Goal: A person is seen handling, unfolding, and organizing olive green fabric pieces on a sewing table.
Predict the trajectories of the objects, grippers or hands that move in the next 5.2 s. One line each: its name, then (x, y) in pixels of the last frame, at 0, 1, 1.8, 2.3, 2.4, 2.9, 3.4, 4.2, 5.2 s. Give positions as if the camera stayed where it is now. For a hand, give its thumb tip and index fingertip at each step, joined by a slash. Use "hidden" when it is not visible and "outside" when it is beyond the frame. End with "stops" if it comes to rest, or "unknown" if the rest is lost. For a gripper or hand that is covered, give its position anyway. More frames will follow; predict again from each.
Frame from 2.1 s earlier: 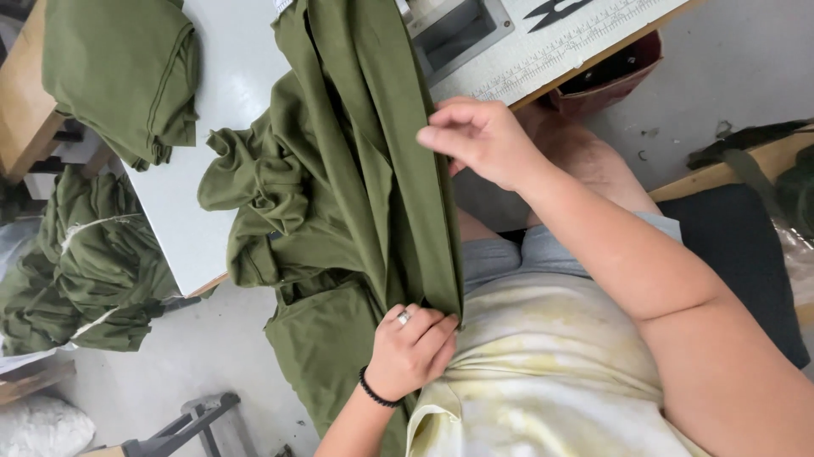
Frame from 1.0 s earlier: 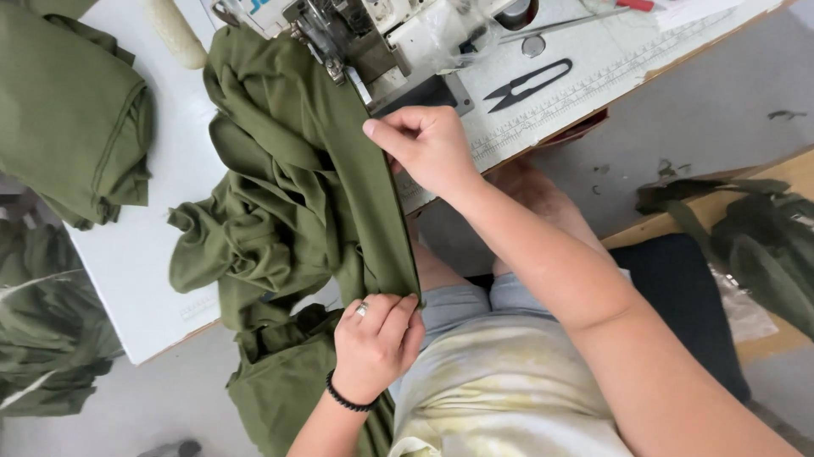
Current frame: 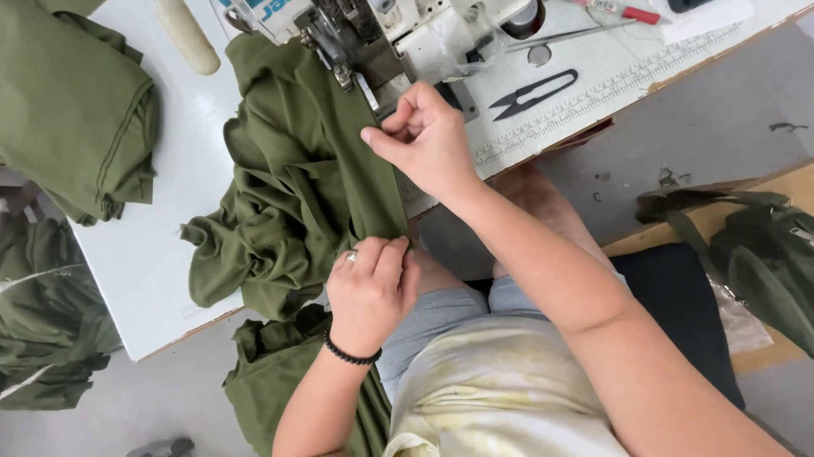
olive green garment: (299, 178) (263, 191) (306, 221) (261, 174) (253, 174) (312, 219) (316, 211) (312, 185) (307, 206)
left hand: (403, 250)/(402, 245) (356, 115)/(349, 116) (322, 105)/(319, 100) (349, 166)/(361, 157) (351, 161)/(352, 142) (349, 110)/(333, 118) (353, 109)/(336, 90) (324, 81)/(333, 90) (329, 129)/(352, 123)
right hand: (366, 135)/(403, 126) (370, 171)/(371, 163) (365, 96)/(337, 66) (370, 134)/(393, 117) (374, 133)/(396, 120) (361, 133)/(399, 120) (359, 137)/(385, 77) (367, 134)/(386, 64) (386, 144)/(368, 130)

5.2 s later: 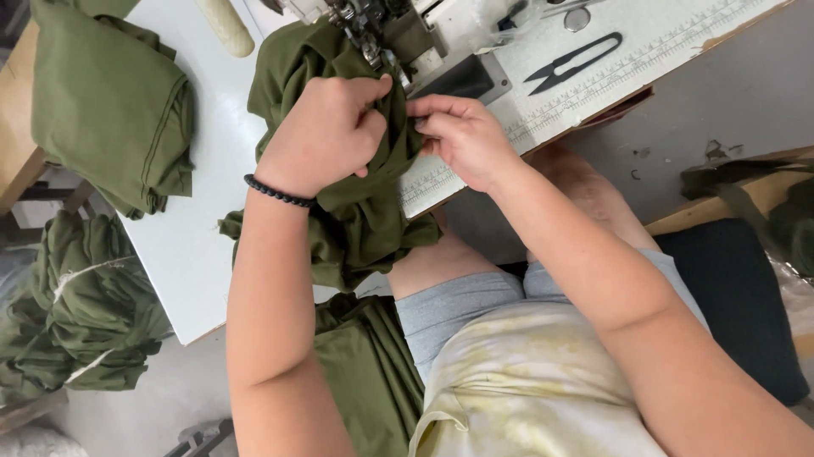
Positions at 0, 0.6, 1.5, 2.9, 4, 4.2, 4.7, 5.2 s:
olive green garment: (343, 193) (345, 195) (294, 163) (311, 149) (317, 156) (316, 157) (299, 162) (343, 160)
left hand: (364, 113)/(386, 106) (378, 112)/(388, 93) (379, 122)/(387, 79) (384, 161)/(377, 167) (416, 173)/(399, 168) (413, 173)/(410, 185) (387, 100)/(382, 90) (324, 23)/(313, 10)
right hand: (418, 127)/(400, 114) (414, 123)/(415, 132) (414, 119)/(420, 138) (408, 115)/(429, 102) (408, 123)/(417, 117) (411, 123)/(411, 117) (417, 114)/(432, 116) (401, 79)/(418, 74)

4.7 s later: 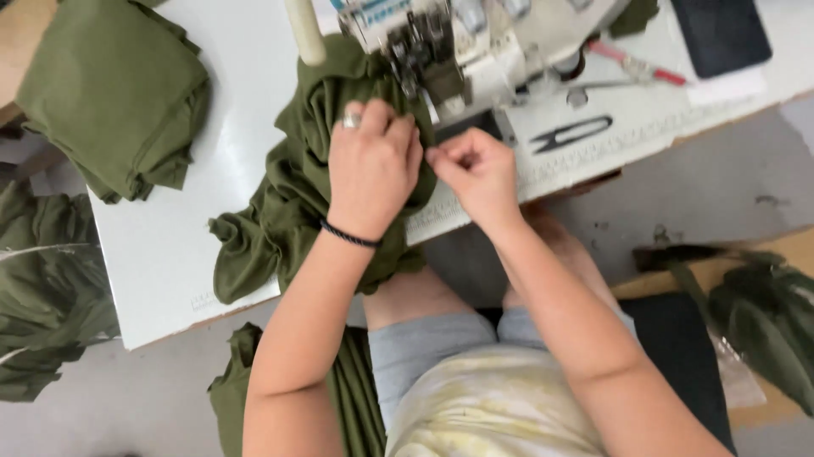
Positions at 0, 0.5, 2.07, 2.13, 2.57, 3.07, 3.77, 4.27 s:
olive green garment: (312, 171) (351, 179) (348, 191) (347, 191) (322, 205) (151, 171) (310, 255) (350, 259)
left hand: (411, 130)/(408, 122) (361, 55)/(354, 43) (256, 196)/(285, 180) (293, 205)/(315, 189) (258, 218)/(264, 208) outside/(2, 359) outside (373, 454)/(383, 455)
right hand: (431, 149)/(444, 153) (425, 116)/(442, 114) (410, 311)/(405, 305) (405, 314)/(402, 302) (422, 287)/(422, 266) (282, 182)/(279, 139) (413, 154)/(426, 150) (413, 146)/(436, 183)

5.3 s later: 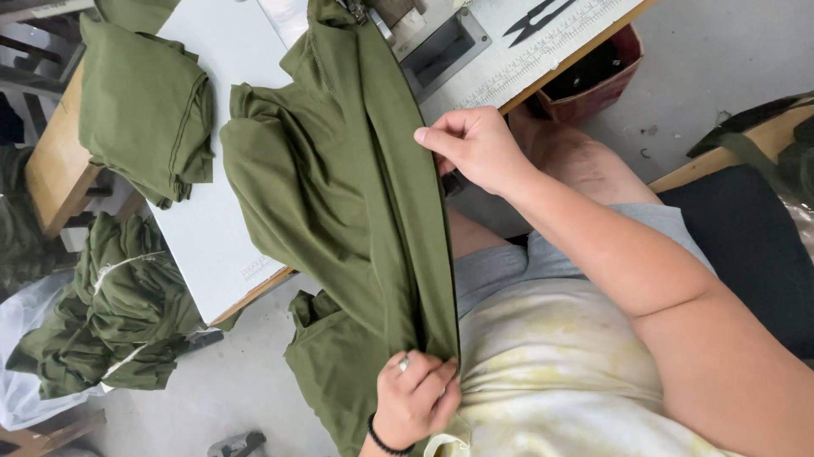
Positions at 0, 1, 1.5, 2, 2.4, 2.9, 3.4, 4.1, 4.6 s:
olive green garment: (354, 190) (347, 151) (330, 147) (318, 122) (334, 131) (327, 122) (315, 104) (306, 105) (301, 112)
left hand: (456, 374)/(453, 367) (465, 300)/(463, 290) (457, 264)/(453, 256) (420, 208)/(423, 207) (434, 206)/(432, 205) (442, 193)/(437, 198) (414, 126)/(410, 127) (400, 110)/(403, 110) (381, 114)/(399, 121)
right hand: (417, 134)/(425, 151) (422, 141)/(438, 157) (415, 99)/(446, 83) (429, 68)/(436, 68) (422, 77)/(434, 72) (386, 59)/(414, 40) (388, 58)/(418, 36) (388, 72)/(413, 42) (390, 59)/(415, 39)

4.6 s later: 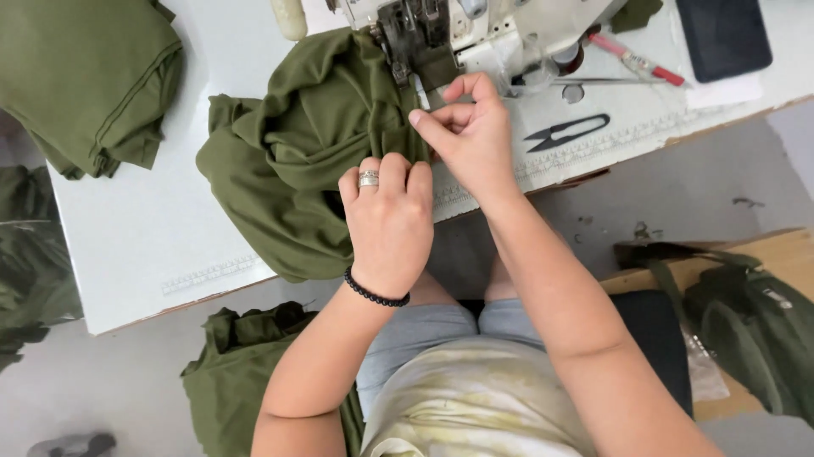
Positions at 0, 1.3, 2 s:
olive green garment: (308, 146) (302, 193) (284, 178)
black thread snips: (566, 132) (600, 107) hidden
left hand: (396, 175)/(413, 187) (295, 113)/(311, 109) (319, 102)/(320, 98)
right hand: (415, 113)/(448, 103) (580, 119)/(578, 96) (374, 50)/(395, 44)

